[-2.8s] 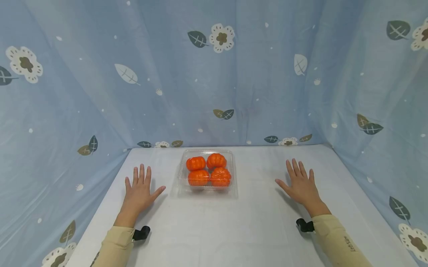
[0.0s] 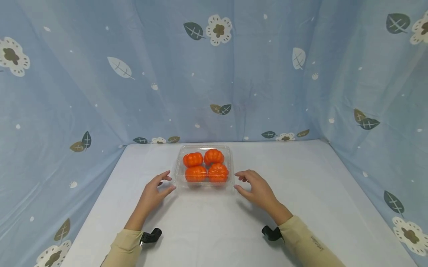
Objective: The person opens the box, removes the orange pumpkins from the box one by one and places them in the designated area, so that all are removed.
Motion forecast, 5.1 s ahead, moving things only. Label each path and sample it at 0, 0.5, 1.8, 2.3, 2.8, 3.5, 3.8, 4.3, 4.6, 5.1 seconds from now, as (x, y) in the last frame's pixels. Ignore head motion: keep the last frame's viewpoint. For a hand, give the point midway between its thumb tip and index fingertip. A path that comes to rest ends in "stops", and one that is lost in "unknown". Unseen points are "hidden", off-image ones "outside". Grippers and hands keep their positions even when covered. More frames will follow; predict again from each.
right hand: (234, 183) (223, 185) (188, 183) (175, 184) stops

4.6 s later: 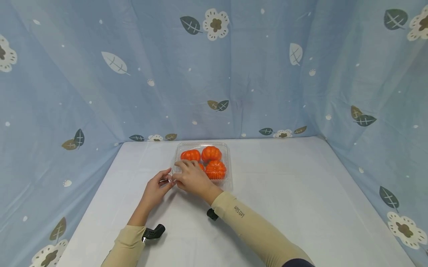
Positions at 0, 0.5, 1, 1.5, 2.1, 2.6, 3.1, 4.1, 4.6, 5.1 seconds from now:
right hand: (172, 181) (171, 181) (171, 182) (172, 181) (172, 179) (172, 179) (172, 180) (182, 175) (192, 175) (202, 174)

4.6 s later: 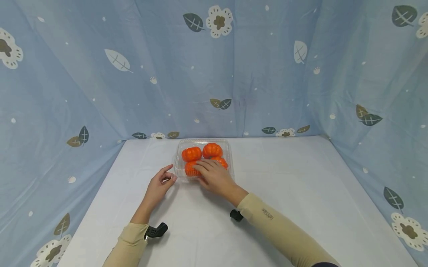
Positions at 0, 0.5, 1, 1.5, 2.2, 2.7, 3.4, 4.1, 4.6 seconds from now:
right hand: (194, 174) (204, 173) (211, 173) (220, 173) (226, 171) (227, 172) (231, 174) (230, 177) (230, 177)

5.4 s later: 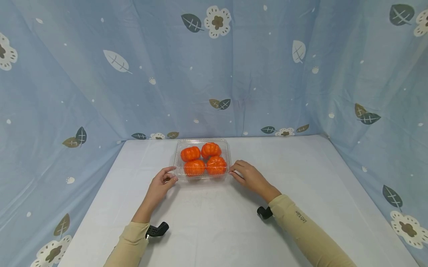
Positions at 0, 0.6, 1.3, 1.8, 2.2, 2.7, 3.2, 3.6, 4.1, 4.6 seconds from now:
right hand: (229, 175) (228, 173) (228, 173) (229, 172) (229, 168) (231, 161) (229, 164) (226, 166) (220, 166) (219, 167)

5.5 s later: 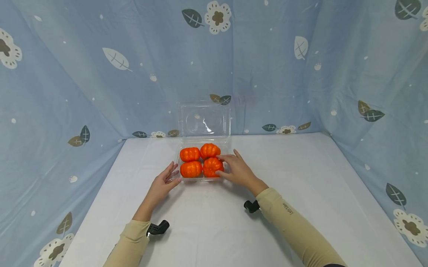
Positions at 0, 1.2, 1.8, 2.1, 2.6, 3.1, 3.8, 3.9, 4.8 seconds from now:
small orange pumpkin: (213, 168) (214, 169) (214, 170) (214, 170) (216, 168) (218, 166) (224, 163) (225, 162) (238, 158)
right hand: (216, 166) (215, 169) (213, 169) (213, 169) (215, 167) (219, 167) (225, 165) (226, 164) (240, 161)

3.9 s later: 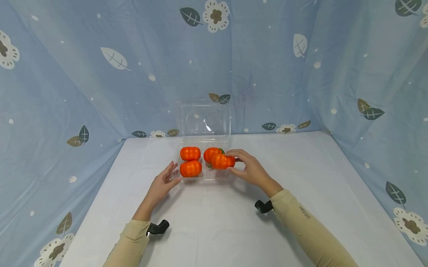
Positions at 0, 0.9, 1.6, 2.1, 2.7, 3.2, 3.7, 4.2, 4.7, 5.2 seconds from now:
small orange pumpkin: (223, 162) (236, 158) (255, 158) (263, 157) (258, 156) (251, 156) stops
right hand: (225, 164) (239, 161) (258, 162) (266, 161) (260, 161) (253, 161) stops

